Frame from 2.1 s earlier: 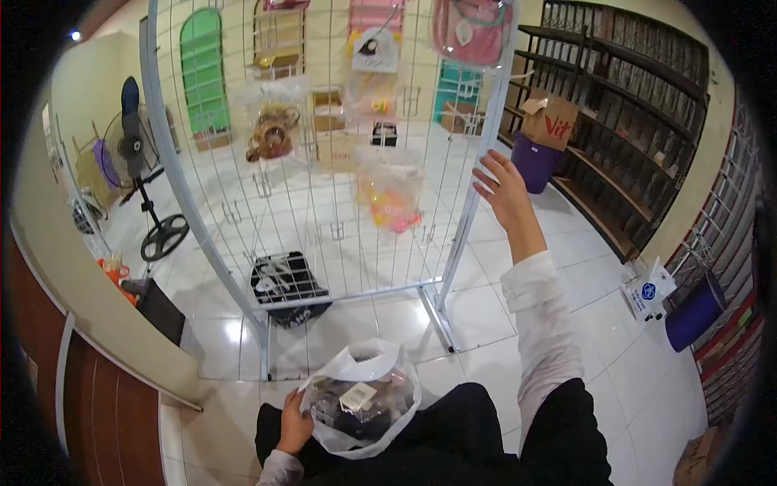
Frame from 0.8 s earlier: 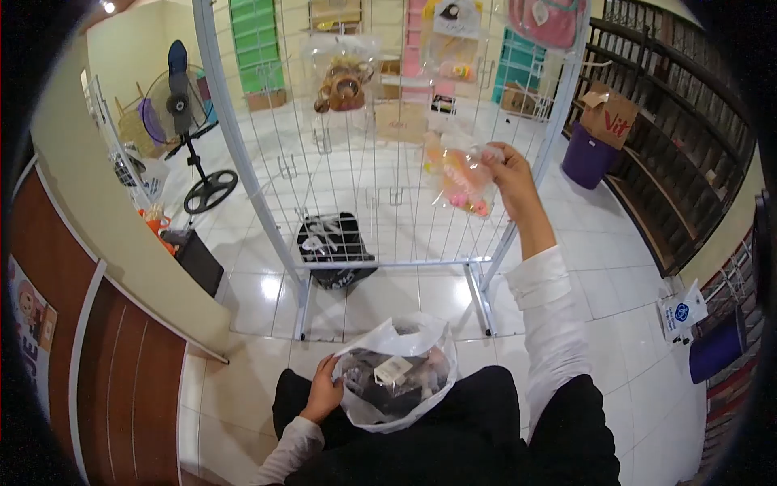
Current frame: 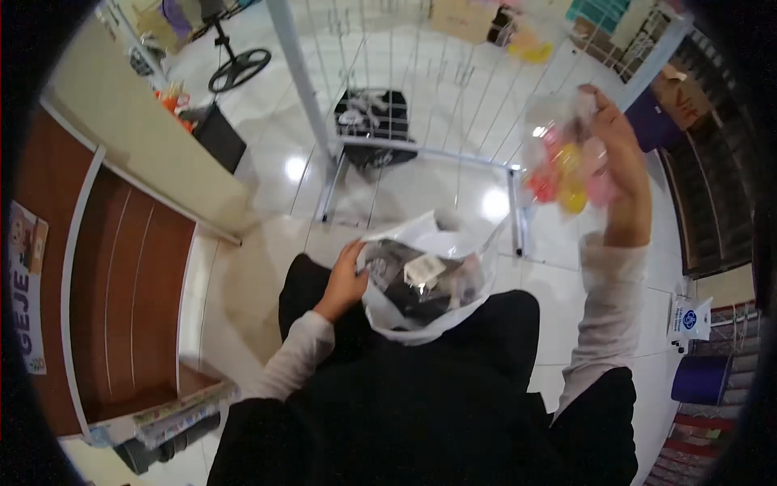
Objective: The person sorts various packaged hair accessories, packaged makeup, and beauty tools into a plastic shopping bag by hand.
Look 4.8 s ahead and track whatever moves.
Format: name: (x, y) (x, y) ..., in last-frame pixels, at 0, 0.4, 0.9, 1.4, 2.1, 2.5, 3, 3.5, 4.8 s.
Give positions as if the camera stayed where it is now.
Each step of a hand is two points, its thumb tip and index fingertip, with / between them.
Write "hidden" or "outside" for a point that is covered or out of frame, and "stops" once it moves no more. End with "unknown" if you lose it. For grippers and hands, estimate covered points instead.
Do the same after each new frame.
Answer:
clear packets of pink and multicolored hair accessories: (566, 158) (394, 270) (382, 263) (378, 255) (385, 261) (385, 261) (385, 261) (385, 261) hidden
clear packets of yellow and orange hair accessories: (531, 36) (531, 36) (531, 36) (531, 36) (531, 36) (531, 41) (540, 47) (618, 121) (385, 256)
left hand: (366, 270)/(362, 242) (364, 266)/(360, 234) (368, 263)/(364, 228) (368, 255)/(359, 225) (367, 261)/(373, 228) (368, 259)/(369, 225) (369, 260)/(370, 223) (368, 258)/(371, 216) (371, 261)/(364, 219)
right hand: (573, 113)/(566, 96) (409, 244)/(416, 242) (383, 263)/(386, 240) (386, 257)/(383, 246) (569, 81)/(580, 70) (537, 40)/(562, 39) (550, 42)/(551, 38) (629, 101)/(621, 82) (422, 188)/(426, 155)

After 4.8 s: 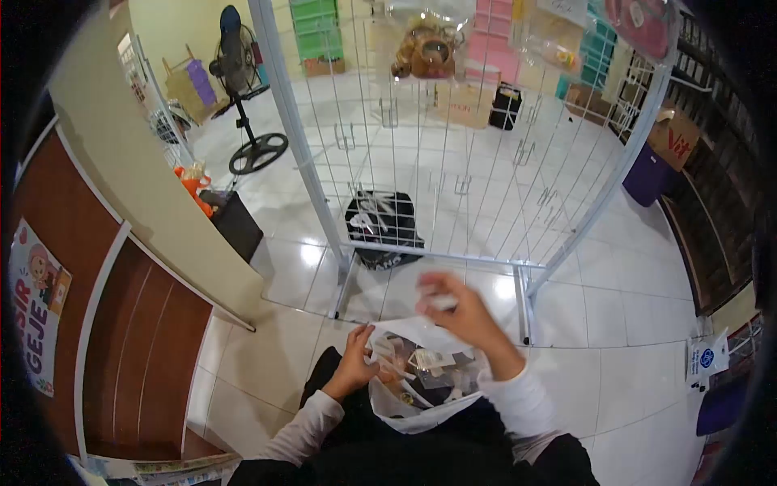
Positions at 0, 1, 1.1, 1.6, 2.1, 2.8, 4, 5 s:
white plastic shopping bag: (425, 377) (432, 381) (432, 380) (432, 380) (430, 369) (433, 356) (432, 367) (433, 369)
clear packets of brown hair accessories: (425, 44) (425, 44) (431, 42) (454, 138) (412, 392) (415, 363) (412, 387) (412, 387)
left hand: (378, 364)/(372, 326) (379, 372)/(373, 335) (378, 373)/(373, 335) (381, 367)/(372, 331) (377, 361)/(370, 322) (394, 398)/(394, 400) (395, 404)/(406, 405) (391, 403)/(402, 402)
right hand: (420, 311)/(424, 278) (431, 30)/(456, 32) (438, 24)/(451, 25) (481, 137)/(472, 104) (415, 403)/(418, 371) (419, 371)/(429, 346) (480, 92)/(493, 81) (424, 27)/(454, 21)

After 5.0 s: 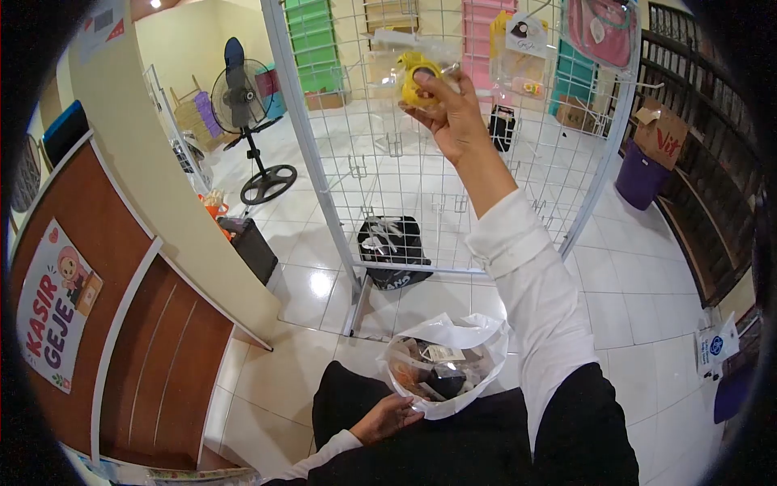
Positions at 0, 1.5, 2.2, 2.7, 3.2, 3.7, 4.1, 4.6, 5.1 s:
white plastic shopping bag: (444, 364) (446, 365) (444, 369) (441, 369) (433, 351) (425, 335) (420, 338) (424, 336) (428, 336)
clear packets of yellow hair ties: (419, 77) (463, 385) (447, 363) stops
left hand: (408, 397)/(418, 397) (405, 406)/(428, 387) (415, 386)/(426, 391) (395, 365)/(384, 379) (369, 333)/(374, 342) (368, 335)/(370, 342) (370, 332)/(369, 339) (374, 339)/(384, 326) (379, 334)/(390, 310)
right hand: (420, 80)/(443, 68) (482, 391)/(476, 377) (504, 355)/(511, 350) (494, 333)/(501, 336) (493, 314)/(495, 311) (476, 297)/(480, 295) (456, 305)/(454, 290) (524, 215)/(516, 214) (528, 69)/(539, 63)

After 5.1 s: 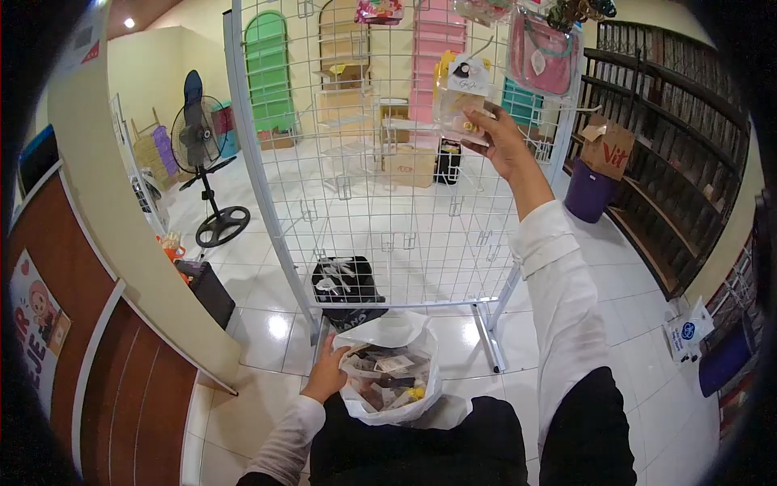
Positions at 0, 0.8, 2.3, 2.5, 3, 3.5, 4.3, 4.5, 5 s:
white plastic shopping bag: (388, 369) (389, 370) (386, 374) (387, 372) (386, 370) (393, 369) (431, 343) (435, 333) (426, 325)
accessory packets with yellow and white header cards: (465, 97) (455, 92) (408, 312) (395, 355) (414, 356) stops
left hand: (341, 372)/(349, 348) (348, 367)/(349, 347) (342, 351)/(352, 325) (339, 348)/(350, 312) (341, 364)/(323, 370) (353, 387)/(360, 389) (435, 276)/(430, 272) (439, 272)/(436, 267) (407, 316)/(407, 301)
right hand: (468, 110)/(479, 101) (460, 96)/(457, 94) (420, 341)/(409, 307) (401, 367)/(398, 352) (433, 341)/(432, 319) (421, 310)/(419, 311) (437, 368)/(433, 368) (429, 359)/(424, 358) (435, 370)/(438, 372)

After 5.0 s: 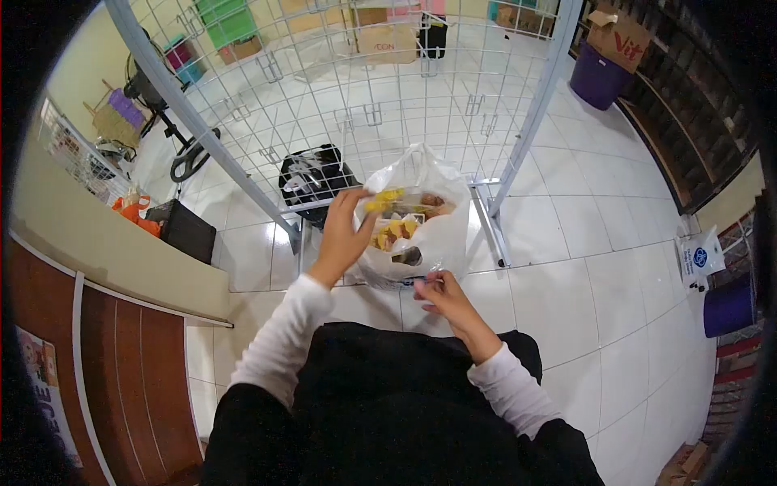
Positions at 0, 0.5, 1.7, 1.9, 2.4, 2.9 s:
left hand: (373, 215)/(371, 195) (364, 236)/(366, 221) unknown
right hand: (419, 283)/(425, 283) (421, 208)/(412, 197) outside unknown

